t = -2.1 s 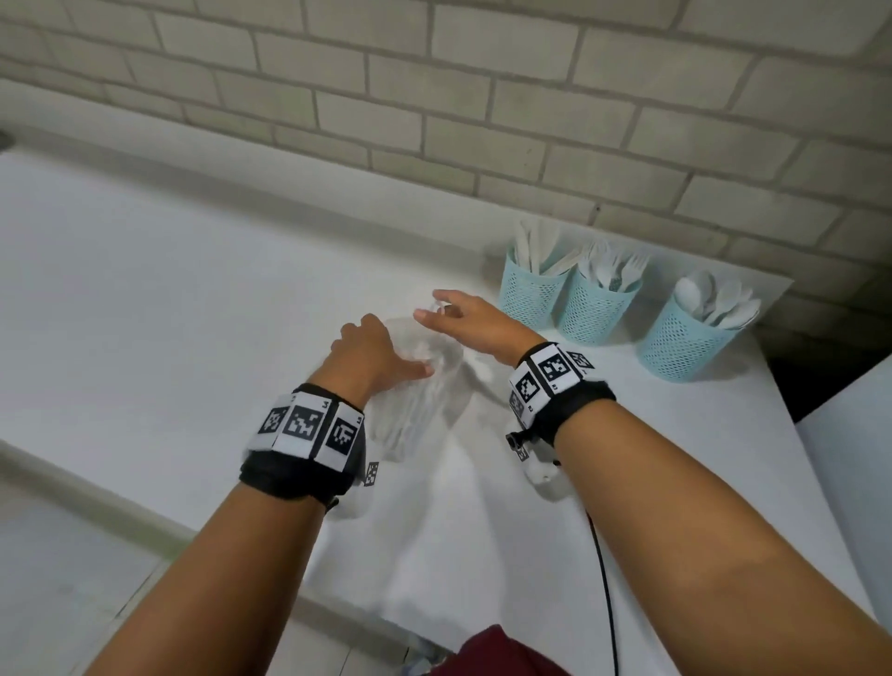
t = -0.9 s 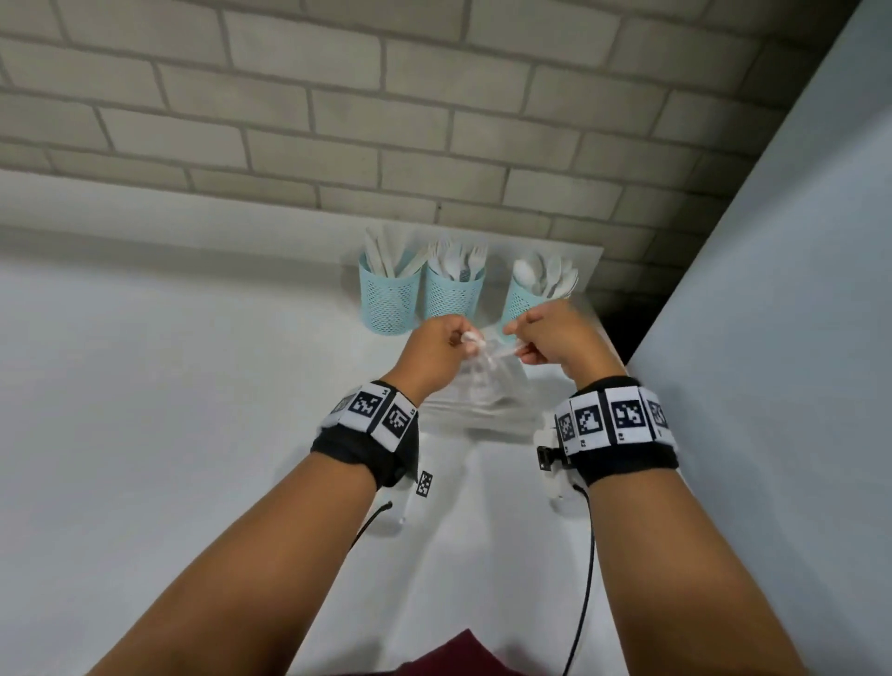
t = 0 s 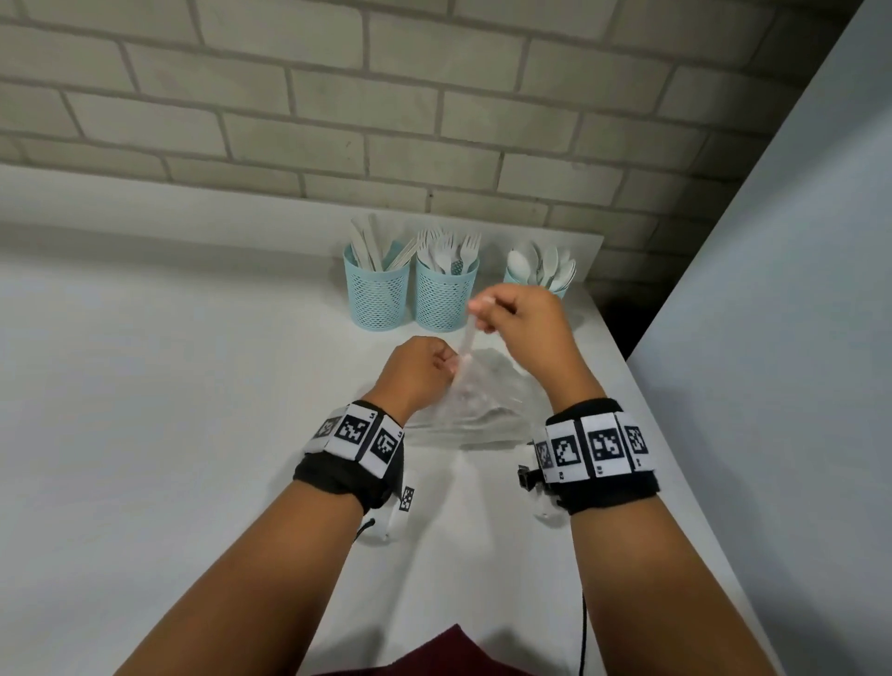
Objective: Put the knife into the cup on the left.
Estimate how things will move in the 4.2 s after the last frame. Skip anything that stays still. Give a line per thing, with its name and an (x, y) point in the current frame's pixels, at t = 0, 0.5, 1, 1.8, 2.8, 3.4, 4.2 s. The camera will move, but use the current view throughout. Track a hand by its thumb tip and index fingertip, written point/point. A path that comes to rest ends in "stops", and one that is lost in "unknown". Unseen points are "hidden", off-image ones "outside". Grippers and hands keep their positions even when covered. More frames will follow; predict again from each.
clear plastic bag of cutlery: (477, 404) (471, 411) (463, 408) (456, 394) (453, 403) (459, 396) (449, 413)
left hand: (450, 365)/(457, 369) (468, 364)/(452, 374) (475, 350)/(455, 369) (483, 284)/(468, 276) (403, 249)/(424, 278) (436, 334)/(433, 345) (414, 384)/(404, 371)
right hand: (471, 298)/(467, 312) (471, 377)/(482, 374) (565, 327)/(571, 324) (575, 249)/(547, 248) (463, 367)/(470, 379) (509, 318)/(507, 318) (498, 364)/(511, 379)

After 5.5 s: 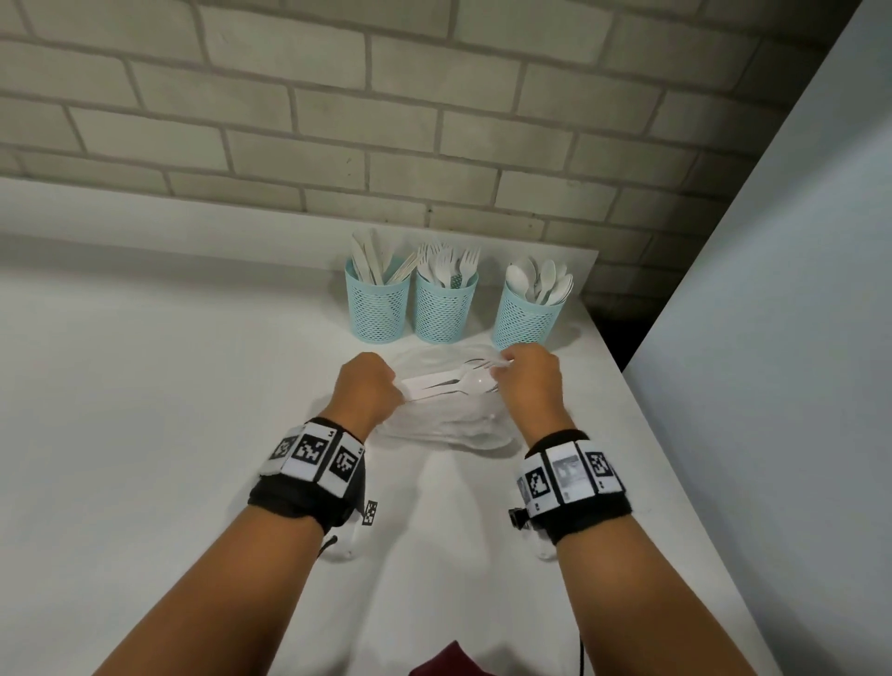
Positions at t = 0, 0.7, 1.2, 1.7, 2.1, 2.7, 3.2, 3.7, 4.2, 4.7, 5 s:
clear plastic bag of cutlery: (449, 407) (440, 402) (459, 411) (467, 414) (468, 416) (466, 421) (453, 421) (454, 414) stops
bunch of white plastic cutlery, mostly knives: hidden hidden hidden (457, 391) (459, 386) (454, 384) (435, 363) (431, 326) (427, 340) stops
pair of white plastic spoons: hidden hidden hidden hidden hidden hidden hidden hidden hidden (457, 323) (487, 323)
left hand: (397, 393)/(395, 387) (367, 376)/(372, 366) (435, 375)/(445, 371) (450, 408)/(440, 392) (451, 408)/(436, 386) (456, 403)/(432, 406) (444, 379)/(433, 394) (448, 313)/(462, 328) (452, 311)/(465, 327) (448, 315)/(458, 332) (444, 318)/(446, 333)
right hand: (499, 364)/(500, 364) (502, 375)/(504, 365) (488, 362)/(482, 374) (499, 376)/(483, 365) (504, 378)/(481, 362) (513, 377)/(489, 359) (512, 373)/(493, 352) (485, 303)/(487, 295) (469, 287)/(469, 276) (490, 290)/(484, 275) (529, 287)/(517, 275)

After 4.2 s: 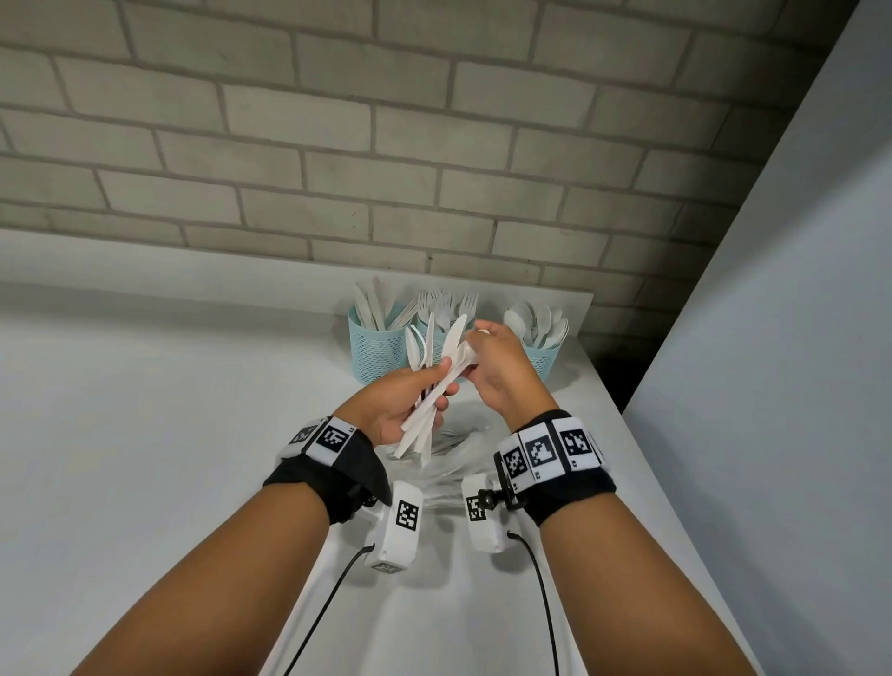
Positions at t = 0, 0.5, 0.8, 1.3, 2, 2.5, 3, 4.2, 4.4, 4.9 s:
bunch of white plastic cutlery, mostly knives: (426, 386) (421, 386) (421, 388) (426, 367) (429, 402) (437, 404) (440, 378) (431, 395) (431, 398) (428, 392)
pair of white plastic spoons: hidden (456, 369) (485, 369) (463, 336) (478, 347) (488, 350) (553, 310) (545, 330) stops
white plastic fork: hidden hidden hidden hidden hidden hidden hidden hidden (442, 361) (454, 380)
left hand: (451, 358)/(463, 373) (447, 362)/(457, 378) (443, 365)/(445, 379) (434, 365)/(447, 366) (429, 344)/(443, 372) (453, 370)/(461, 379) (447, 342)/(464, 351) (458, 379)/(461, 374) (455, 382)/(461, 373) (437, 374)/(453, 371)
right hand: (467, 335)/(467, 323) (488, 337)/(482, 321) (525, 333)/(513, 322) (420, 347)/(439, 345) (510, 318)/(507, 308) (500, 309)/(503, 309) (635, 244)/(598, 259) (426, 350)/(447, 346) (432, 354)/(450, 340) (456, 341)/(458, 343)

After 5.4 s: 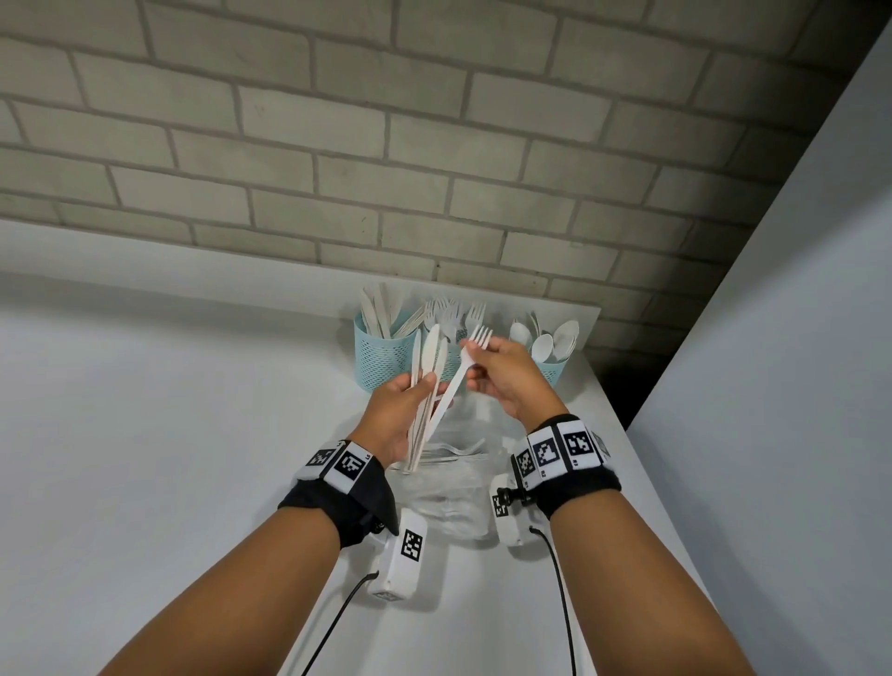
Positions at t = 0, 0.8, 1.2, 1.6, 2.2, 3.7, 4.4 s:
clear plastic bag of cutlery: (449, 488) (449, 488) (449, 488) (449, 488) (449, 488) (449, 488) (479, 483)
bunch of white plastic cutlery, mostly knives: (422, 397) (409, 390) (423, 395) (446, 343) (428, 342) hidden hidden
left hand: (435, 375)/(443, 371) (421, 385)/(426, 367) (436, 382)/(448, 372) (411, 366)/(446, 395) (391, 376)/(407, 379) (430, 439)/(437, 441) (456, 466)/(453, 436)
right hand: (470, 344)/(458, 343) (473, 301)/(474, 286) (406, 328)/(407, 347) (444, 301)/(442, 305) (398, 339)/(408, 351) (449, 419)/(458, 418) (503, 444)/(489, 424)

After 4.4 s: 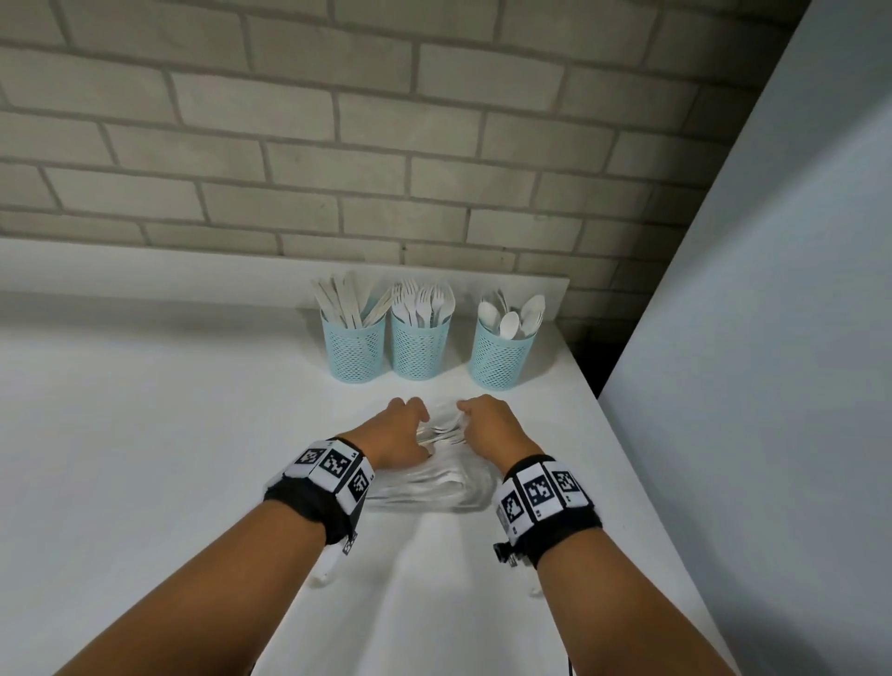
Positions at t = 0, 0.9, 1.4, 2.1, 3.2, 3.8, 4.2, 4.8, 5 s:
bunch of white plastic knives: hidden (442, 414) (436, 401) (413, 375) (400, 385) (378, 384) (383, 382) (394, 364) (405, 277)
stack of white plastic forks: hidden (451, 425) (446, 420) (432, 377) (428, 366) (438, 297) (422, 302) hidden hidden
left hand: (431, 448)/(427, 418) (438, 431)/(428, 428) (431, 416)/(418, 421) (429, 377)/(433, 384) (420, 356)/(438, 365) (390, 347)/(402, 352) (390, 359)/(406, 354) (399, 355)/(416, 358) (388, 362)/(406, 368)
right hand: (475, 423)/(462, 404) (483, 410)/(471, 394) (483, 414)/(472, 395) (491, 409)/(471, 391) (437, 331)/(441, 330) (452, 267)/(448, 277) (436, 290)/(438, 266) (389, 322)/(382, 313) (420, 239)/(420, 235)

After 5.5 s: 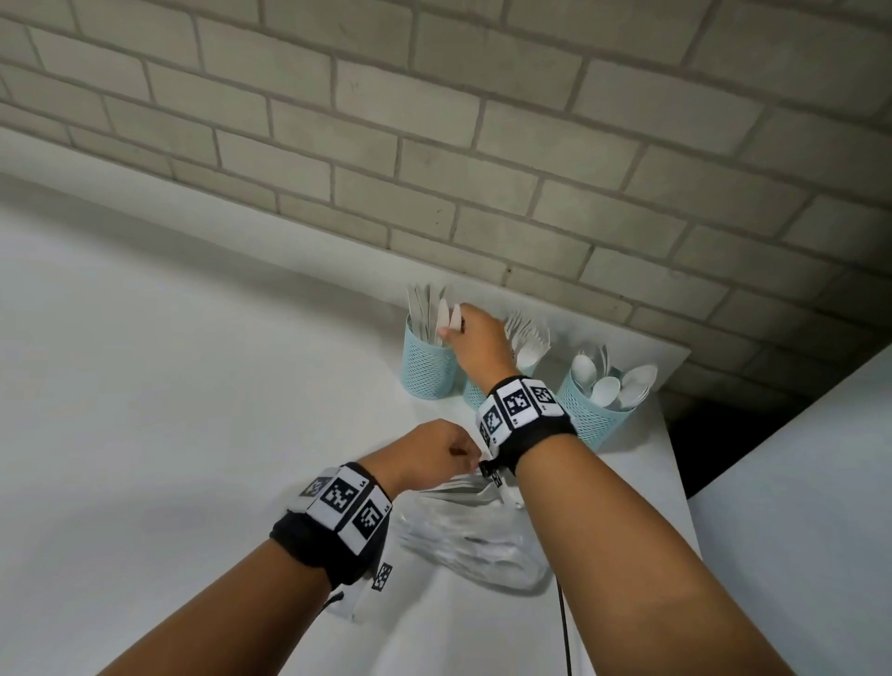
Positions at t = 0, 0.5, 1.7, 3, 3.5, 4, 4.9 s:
clear plastic bag of cutlery: (467, 532) (467, 532) (484, 543) stops
small bunch of white plastic forks: (460, 485) (496, 491) (493, 493) (450, 435) (468, 420) (482, 417) (543, 338)
white plastic spoon: hidden hidden hidden (522, 380) (632, 339) hidden hidden
left hand: (473, 457)/(476, 457) (487, 481)/(475, 468) (480, 495)/(455, 497) (467, 383)/(486, 397) (472, 394)/(490, 388) (490, 391)/(503, 394) (484, 505)/(482, 477)
right hand: (440, 326)/(448, 326) (519, 438)/(527, 439) (529, 457)/(519, 460) (563, 353)/(553, 333) (679, 306)/(676, 285) (594, 331)/(604, 320) (581, 288)/(572, 278)

